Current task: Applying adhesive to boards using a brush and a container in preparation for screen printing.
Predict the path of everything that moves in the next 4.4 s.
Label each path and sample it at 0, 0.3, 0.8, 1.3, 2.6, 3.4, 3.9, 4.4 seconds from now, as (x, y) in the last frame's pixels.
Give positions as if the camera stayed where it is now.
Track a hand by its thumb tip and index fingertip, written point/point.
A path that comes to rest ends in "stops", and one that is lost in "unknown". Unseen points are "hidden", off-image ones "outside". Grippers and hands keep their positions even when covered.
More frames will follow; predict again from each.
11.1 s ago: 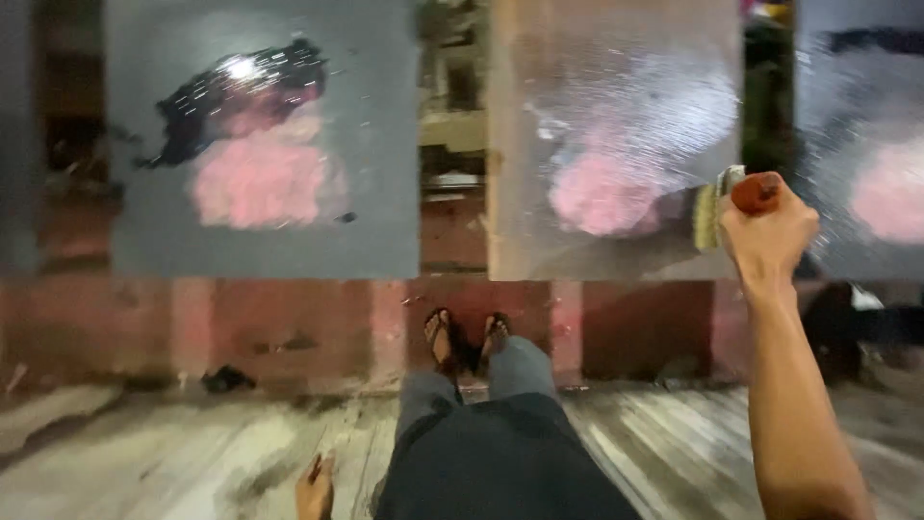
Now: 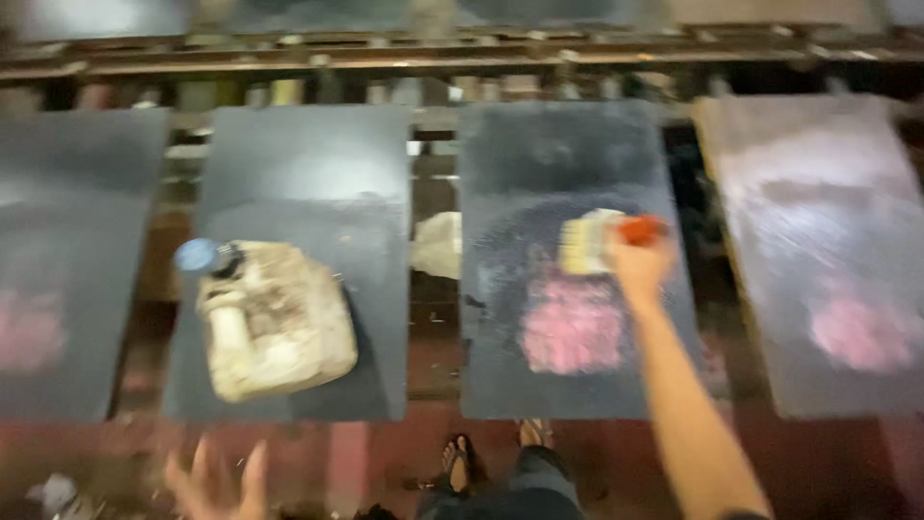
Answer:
wide brush with orange handle: (606, 240) (727, 275) (802, 382) (817, 428) (795, 410) (604, 361) (464, 396) (654, 364)
dirty white jerrycan with blue cap: (274, 321) (278, 320) (370, 320) (518, 350) (547, 329) (200, 337) (212, 329) (222, 323)
left hand: (267, 423)/(170, 434) (253, 337)/(199, 339) (356, 318)/(323, 276) (563, 282)/(545, 274) (602, 275)/(581, 264) (133, 328)/(151, 349) unknown
right hand: (612, 229)/(633, 235) (728, 270)/(771, 281) (808, 376)/(822, 380) (825, 425)/(840, 429) (798, 408)/(811, 404) (596, 355)/(604, 365) (453, 415)/(452, 401) (637, 373)/(637, 365)

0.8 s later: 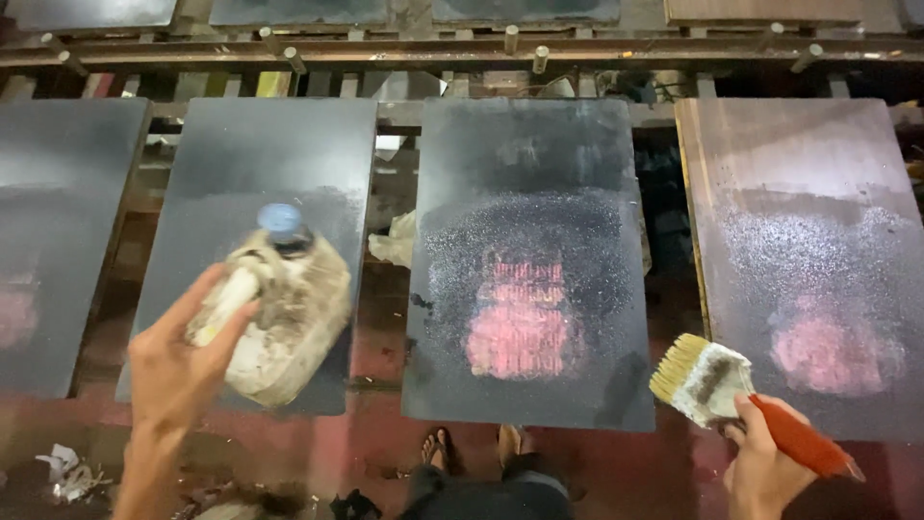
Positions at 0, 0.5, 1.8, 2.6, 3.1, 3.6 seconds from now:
wide brush with orange handle: (736, 402) (748, 451) (726, 430) (534, 367) (388, 394) (581, 374)
dirty white jerrycan with blue cap: (277, 315) (424, 352) (452, 333) (141, 321) (165, 313) (183, 308)
left hand: (250, 313)/(223, 270) (463, 287)/(457, 277) (501, 281)/(493, 268) (67, 310)/(91, 331) unknown
right hand: (742, 396)/(757, 401) (755, 449)/(771, 454) (729, 429)/(743, 426) (526, 361)/(533, 371) (376, 413)/(374, 398) (565, 382)/(564, 374)

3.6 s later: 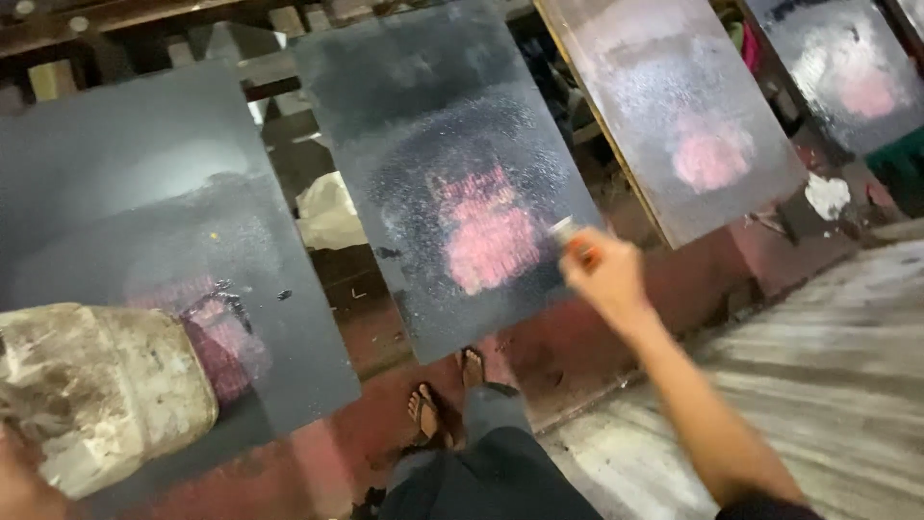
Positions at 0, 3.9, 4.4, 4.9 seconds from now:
wide brush with orange handle: (575, 244) (427, 324) (539, 283) (425, 296)
dirty white jerrycan with blue cap: (98, 393) (88, 378) (71, 392) (4, 426)
left hand: outside/(25, 457) (24, 400)/outside (14, 424)/outside outside
right hand: (563, 258)/(561, 251) (422, 339)/(420, 323) (532, 268)/(545, 269) (417, 297)/(420, 287)

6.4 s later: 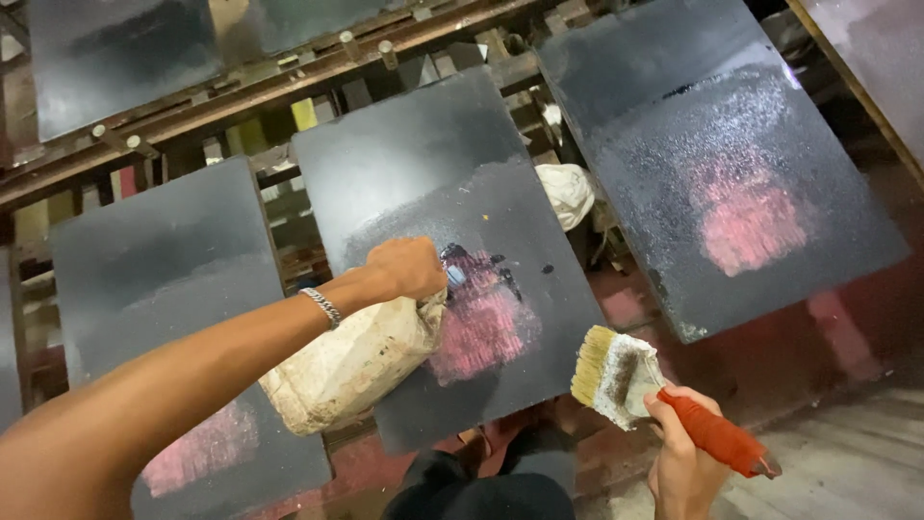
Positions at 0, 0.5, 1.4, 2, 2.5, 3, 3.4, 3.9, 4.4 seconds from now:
wide brush with orange handle: (658, 396) (645, 387) (485, 263) (357, 239) (480, 155) (434, 208) (453, 252) (511, 332) (374, 431)
dirty white jerrycan with blue cap: (351, 355) (347, 356) (195, 402) (113, 425) (108, 416) (103, 407) (113, 421) (112, 421) (120, 406)
left hand: (417, 281)/(420, 274) (415, 285)/(412, 291) (156, 392)/(146, 367) (42, 459)/(18, 464) unknown
right hand: (654, 395)/(670, 392) (641, 387)/(658, 383) (480, 264)/(488, 257) (339, 238)/(355, 248) (457, 165)/(474, 157) (425, 203)/(440, 200) (454, 276)/(435, 265) (509, 330)/(507, 328) (373, 447)/(368, 445)

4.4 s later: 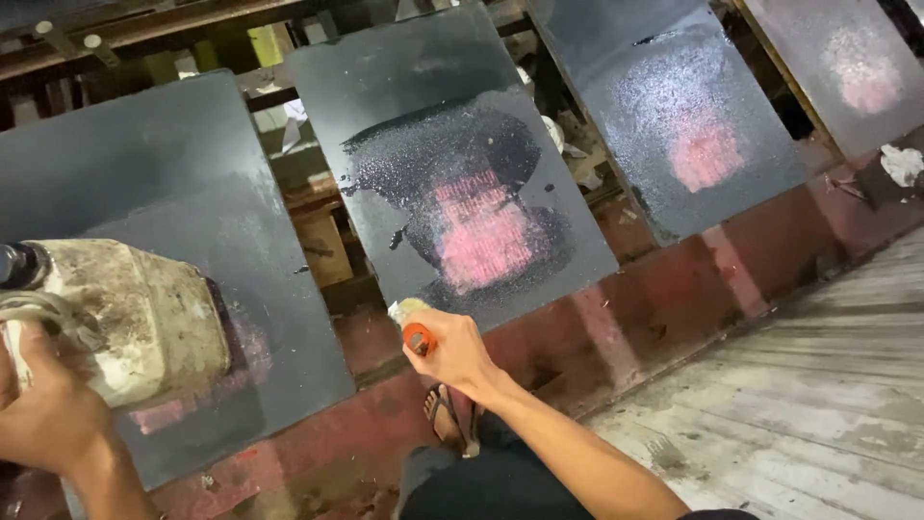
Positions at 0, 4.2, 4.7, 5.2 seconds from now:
wide brush with orange handle: (413, 328) (433, 299) (459, 282) (418, 278)
dirty white jerrycan with blue cap: (118, 321) hidden (112, 310) (92, 304)
right hand: (413, 344)/(410, 340) (425, 302)/(435, 298) (463, 295)/(451, 290) (431, 289)/(410, 287)

